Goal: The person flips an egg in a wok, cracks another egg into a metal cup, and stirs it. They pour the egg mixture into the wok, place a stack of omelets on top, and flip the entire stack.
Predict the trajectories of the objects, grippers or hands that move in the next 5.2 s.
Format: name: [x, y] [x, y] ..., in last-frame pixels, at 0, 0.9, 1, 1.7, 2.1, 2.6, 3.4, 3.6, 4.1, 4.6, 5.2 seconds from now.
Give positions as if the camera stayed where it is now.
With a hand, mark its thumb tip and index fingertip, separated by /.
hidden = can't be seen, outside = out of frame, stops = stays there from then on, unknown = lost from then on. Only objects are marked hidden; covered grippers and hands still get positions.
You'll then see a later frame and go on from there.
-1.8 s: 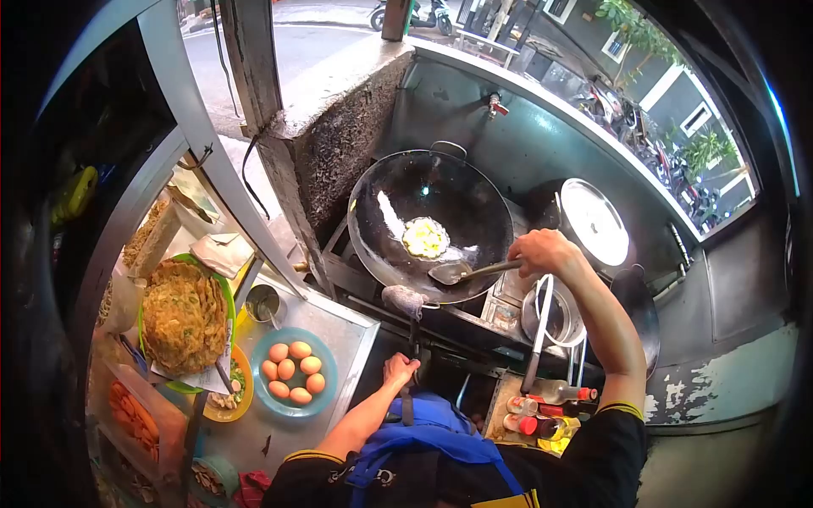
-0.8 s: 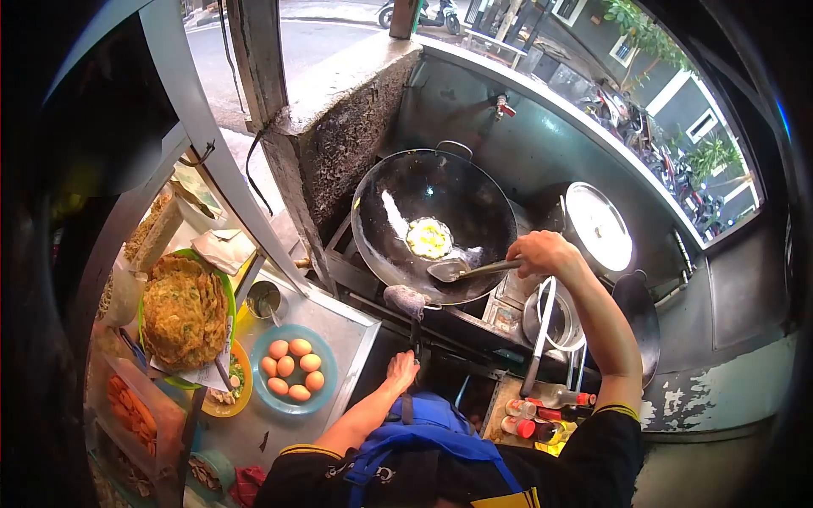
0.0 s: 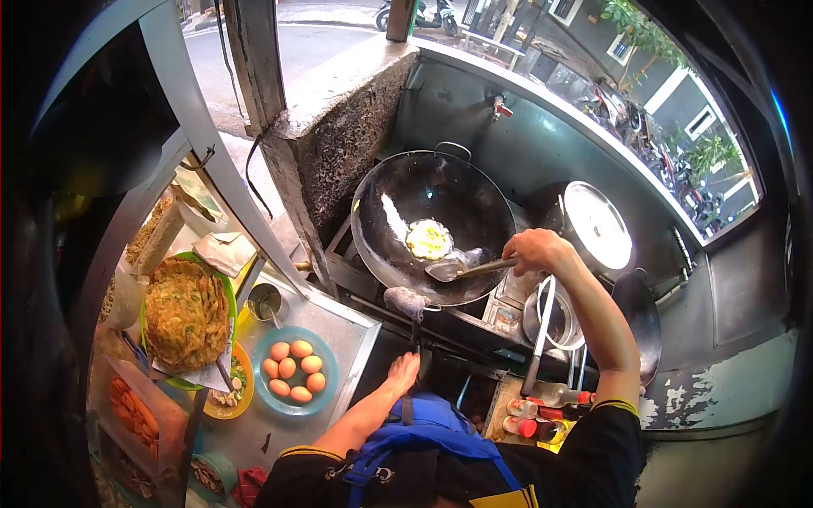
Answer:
long metal wok spatula: [476, 269] [470, 266] [463, 263] [460, 259] [460, 266] [484, 276] [464, 263] [456, 257] [470, 275] [475, 233] [452, 237]
fried egg: [428, 239] [428, 239] [428, 239] [428, 239] [428, 239] [428, 239] [428, 237] [425, 222] [433, 242] [433, 234] [422, 246]
left hand: [420, 368]/[414, 362] [416, 369]/[410, 361] [416, 367]/[407, 358] [418, 368]/[407, 363] [405, 370]/[398, 366] [423, 370]/[411, 364] [409, 362]/[399, 359] [400, 364]/[393, 359] [369, 376]/[364, 371] [359, 385]/[352, 372] [363, 396]/[361, 385]
right hand: [520, 277]/[508, 259] [512, 271]/[500, 253] [506, 271]/[494, 252] [497, 268]/[487, 250] [501, 269]/[491, 251] [531, 282]/[518, 265] [494, 282]/[493, 269] [475, 283]/[476, 269] [496, 304]/[498, 289] [504, 227]/[500, 227] [483, 252]/[471, 250]

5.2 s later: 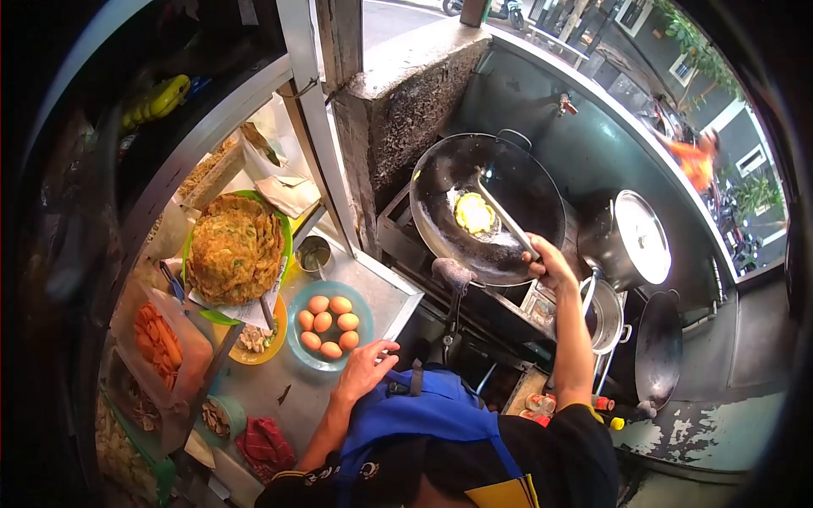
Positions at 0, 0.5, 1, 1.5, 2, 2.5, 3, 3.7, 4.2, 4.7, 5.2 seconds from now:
long metal wok spatula: [507, 220] [510, 258] stops
brown egg: [319, 305] [319, 305] [319, 305] [319, 305] [316, 305] [333, 303] [354, 309] hidden hidden hidden [431, 340]
metal cup: [314, 254] [314, 254] [314, 254] [314, 254] [314, 254] [314, 254] [314, 254] [292, 281] [286, 332] [365, 346] [413, 346]
left hand: [397, 359]/[397, 348] [392, 362]/[392, 353] [374, 378]/[372, 371] [362, 392]/[360, 384] [345, 406]/[343, 398] [315, 361]/[313, 355] [329, 276]/[310, 256] [315, 290]/[295, 293] [313, 343]/[291, 350] [376, 368]/[355, 358] [417, 367]/[397, 352]
right hand: [535, 239]/[524, 235] [456, 329]/[456, 323] [441, 353]/[439, 351] [444, 346]/[441, 344] [320, 309]/[306, 305] [336, 307]/[331, 289] [351, 313]/[346, 297] [326, 325]/[317, 316] [327, 340]/[326, 331] [389, 342]/[385, 324] [429, 338]/[426, 321]

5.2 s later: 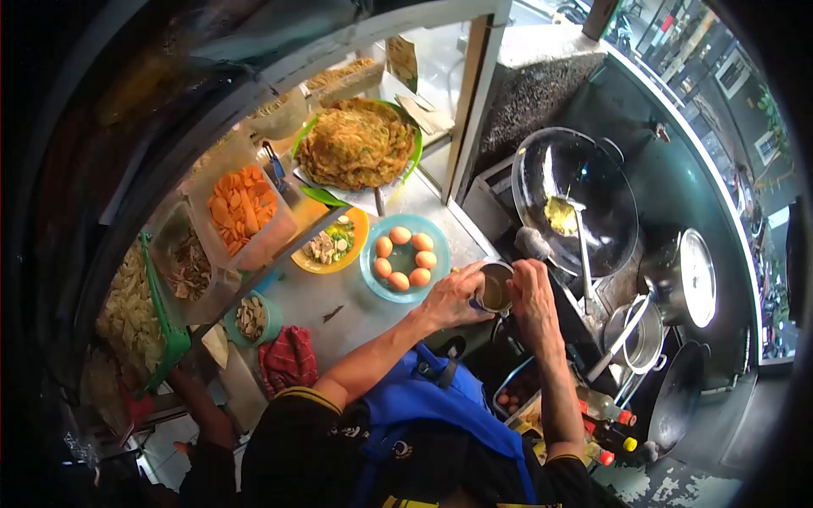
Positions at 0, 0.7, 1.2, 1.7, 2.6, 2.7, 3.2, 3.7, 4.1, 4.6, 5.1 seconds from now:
brown egg: [512, 287] [559, 343] [585, 448] outside hidden hidden hidden hidden hidden hidden hidden
metal cup: [493, 288] [539, 343] [555, 433] [557, 469] [435, 346] [428, 338] [427, 305] [516, 365] [535, 418] [534, 428] [544, 452]
metal spoon: hidden hidden hidden [561, 464] [405, 352] [398, 345] [394, 302] [496, 391] [567, 445] [526, 462] hidden
left hand: [488, 312]/[476, 291] [524, 370]/[533, 334] [534, 435]/[568, 419] [530, 477]/[551, 457] [435, 374]/[413, 348] [430, 368]/[407, 341] [429, 335]/[410, 306] [498, 387]/[524, 354] [512, 429]/[550, 408] [514, 443]/[538, 434] [524, 461]/[538, 451]
right hand: [512, 284]/[516, 264] [541, 342]/[559, 341] [566, 432]/[585, 431] [522, 507]/outside [500, 327]/[502, 322] [498, 316]/[499, 312] [503, 316]/[503, 310] [521, 369]/[526, 367] [562, 437]/[563, 433] [546, 471]/[543, 472] [544, 489]/[543, 487]

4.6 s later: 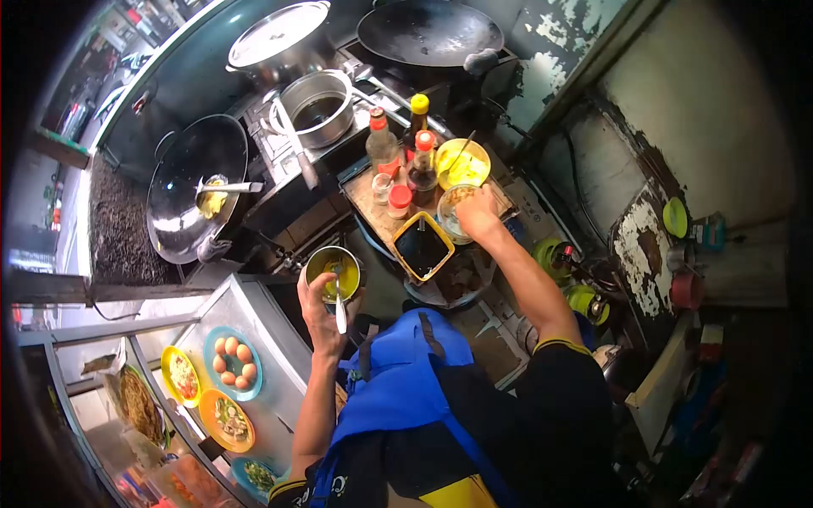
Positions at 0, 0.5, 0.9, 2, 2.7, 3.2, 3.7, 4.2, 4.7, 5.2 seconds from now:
metal cup: [332, 276] [383, 248] [410, 236] [269, 289] [220, 398] [266, 488] outside outside outside [271, 483]
metal spoon: [339, 306] hidden hidden [268, 280] [203, 379] hidden hidden hidden hidden hidden
small metal seasoning spoon: [467, 220] [473, 217] [471, 214] [367, 262] hidden hidden hidden hidden hidden hidden
left hand: [360, 293]/[332, 274] [398, 272]/[372, 261] [420, 263]/[398, 245] [295, 306]/[246, 281] [239, 386]/[207, 411] [280, 474]/[264, 496] outside outside outside [290, 479]/[279, 489]
right hand: [466, 211]/[468, 214] [484, 216]/[481, 217] [500, 223]/[497, 219] [263, 279]/[270, 278] [199, 374]/[195, 375] outside outside [176, 505]/[172, 503] outside [265, 486]/[267, 491]

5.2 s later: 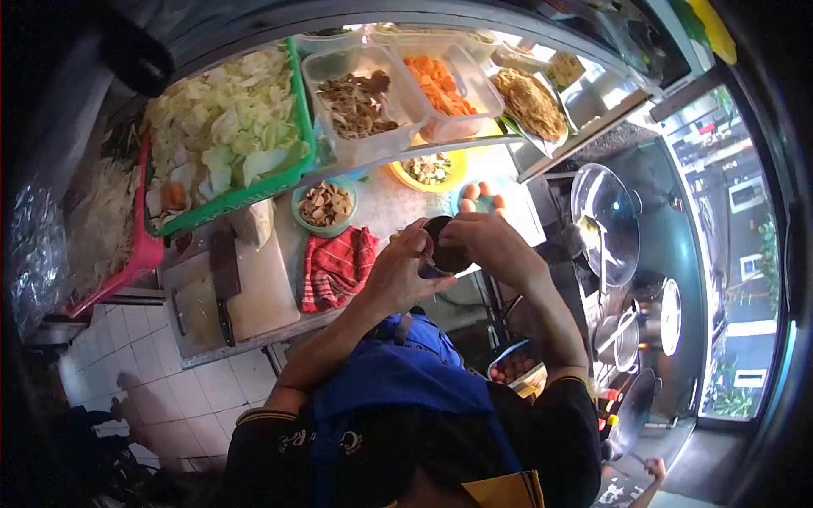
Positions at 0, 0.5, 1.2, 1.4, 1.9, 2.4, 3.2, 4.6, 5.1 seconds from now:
long metal wok spatula: [603, 260] [603, 260] [603, 260] [603, 260] [603, 260] [603, 260] [603, 260] [621, 244] [638, 247]
metal cup: [445, 245] [461, 254] [457, 255] [458, 253] [454, 247] [457, 246] [529, 258] [545, 222] [534, 216]
metal spoon: hidden hidden hidden hidden hidden [480, 248] [549, 256] [528, 231] [516, 226]
left hand: [449, 279]/[428, 247] [465, 287]/[449, 252] [461, 287]/[447, 253] [460, 286]/[444, 258] [458, 275]/[445, 222] [455, 275]/[450, 224] [525, 283]/[530, 237] [547, 247]/[544, 220] [537, 241]/[532, 214]
right hand: [461, 248]/[443, 237] [471, 262]/[462, 253] [471, 266]/[471, 256] [477, 262]/[471, 252] [475, 251]/[468, 249] [480, 257]/[476, 249] [557, 262]/[553, 257] [598, 271]/[610, 260] [622, 286]/[631, 282]

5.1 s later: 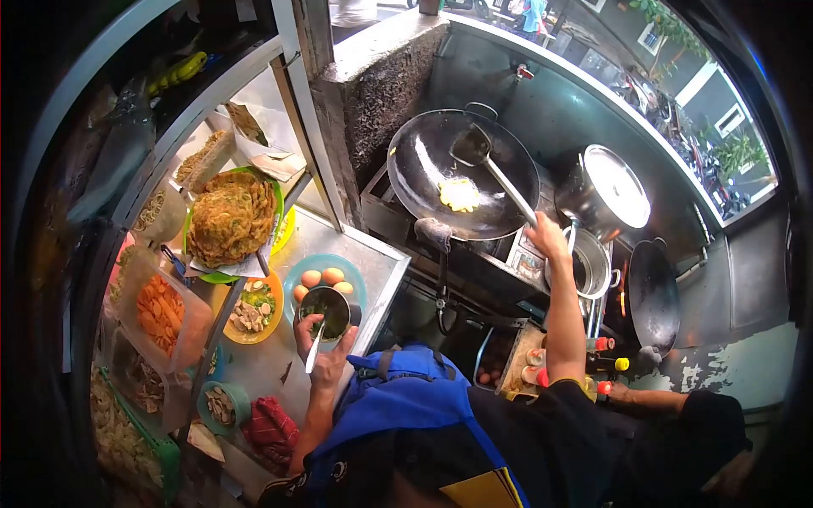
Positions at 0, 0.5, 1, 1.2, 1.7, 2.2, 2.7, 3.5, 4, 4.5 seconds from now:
long metal wok spatula: [503, 182] [497, 204] [486, 206] [485, 199] [479, 183] [454, 163] [499, 191] [475, 223] stops
fried egg: [459, 194] [455, 193] [446, 177] [446, 177] [446, 166] [414, 178] [454, 195] stops
metal cup: [328, 314] [323, 321] [322, 324] [316, 323] [312, 326] [315, 326] [321, 319] [340, 299] [348, 300] [354, 295]
metal spoon: [315, 347] [311, 352] [312, 355] [308, 356] [304, 358] [307, 357] [310, 350] [341, 318] [352, 297] [363, 284]
left hand: [354, 330]/[322, 317] [349, 334]/[318, 324] [348, 337]/[317, 328] [345, 338]/[313, 330] [337, 338]/[306, 331] [342, 339]/[311, 332] [348, 334]/[316, 324] [361, 320]/[314, 292] [365, 318]/[325, 287] [374, 314]/[331, 282]
right hand: [526, 229]/[535, 212] [527, 222]/[520, 210] [514, 213]/[507, 210] [515, 207]/[510, 199] [498, 194]/[495, 190] [486, 182]/[477, 174] [519, 211]/[520, 201] [355, 337]/[337, 318] [352, 295]/[350, 290] [369, 278]/[368, 269]

